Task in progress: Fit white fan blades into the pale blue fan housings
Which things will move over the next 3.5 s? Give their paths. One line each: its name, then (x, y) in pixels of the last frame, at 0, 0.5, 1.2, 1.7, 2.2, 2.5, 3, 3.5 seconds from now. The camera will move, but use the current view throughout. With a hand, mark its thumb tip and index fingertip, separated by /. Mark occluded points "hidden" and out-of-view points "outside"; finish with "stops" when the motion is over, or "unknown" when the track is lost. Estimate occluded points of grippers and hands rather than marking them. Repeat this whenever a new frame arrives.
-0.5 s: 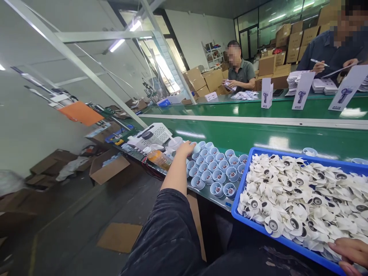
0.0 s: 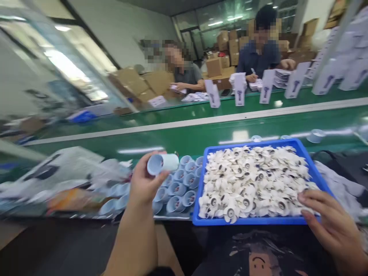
pale blue fan housing: (162, 163) (295, 216) (346, 239) (333, 239) (244, 196) (226, 191) (221, 191) (230, 198)
left hand: (167, 169)/(156, 154) (239, 219)/(250, 190) (341, 251)/(323, 216) (338, 263)/(324, 205) (251, 206)/(240, 184) (249, 191)/(236, 174) (247, 191)/(234, 172) (237, 200)/(229, 171)
right hand: (304, 207)/(298, 200) outside unknown

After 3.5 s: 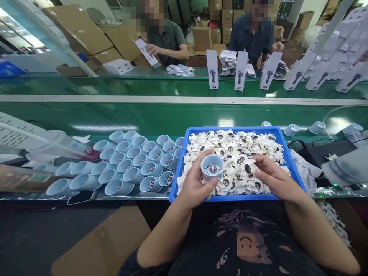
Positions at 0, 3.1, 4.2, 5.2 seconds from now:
translucent bottle with green lid: (348, 168) (354, 152) (342, 159) (342, 159)
pale blue fan housing: (212, 168) (203, 125) stops
pale blue fan housing: hidden (263, 197) (212, 172) (229, 182)
left hand: (219, 179)/(213, 152) (274, 214)/(273, 188) (225, 181)/(214, 158) (234, 190)/(235, 165)
right hand: (254, 166)/(247, 161) outside/(315, 136) (263, 203)/(255, 193) (248, 178)/(241, 172)

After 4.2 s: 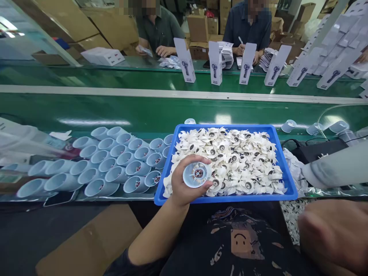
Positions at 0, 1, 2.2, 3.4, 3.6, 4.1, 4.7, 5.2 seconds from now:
translucent bottle with green lid: (340, 166) (340, 166) hidden (347, 164) outside (365, 164) (338, 154) (338, 154)
pale blue fan housing: (196, 174) (217, 184) (151, 116) (162, 128) stops
pale blue fan housing: hidden hidden hidden (229, 192) (253, 205) (260, 203) (186, 179) (191, 177)
left hand: (212, 182)/(201, 159) (222, 192)/(224, 166) (155, 122)/(148, 108) (238, 214)/(239, 176) (275, 225)/(266, 194) (279, 231)/(277, 183) (206, 186)/(192, 163) (209, 182)/(197, 163)
right hand: (253, 204)/(245, 193) (237, 180)/(230, 173) (244, 192)/(238, 195) outside/(350, 157) unknown

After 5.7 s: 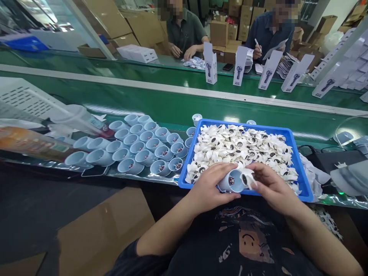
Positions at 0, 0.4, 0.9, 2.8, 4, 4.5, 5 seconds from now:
translucent bottle with green lid: (352, 179) (352, 179) hidden outside outside (352, 181) hidden
pale blue fan housing: (232, 181) (230, 187) (230, 190) (187, 118) stops
pale blue fan housing: hidden hidden hidden (173, 126) (282, 201) (213, 158) (218, 160)
left hand: (239, 195)/(240, 168) (233, 189)/(240, 171) (234, 191)/(239, 173) (173, 123)/(175, 114) (299, 224)/(295, 197) (221, 169)/(213, 147) (233, 173)/(217, 149)
right hand: (250, 182)/(244, 172) (235, 186)/(231, 185) (232, 189)/(227, 187) outside outside (271, 169)/(267, 170) (245, 167)/(242, 167)

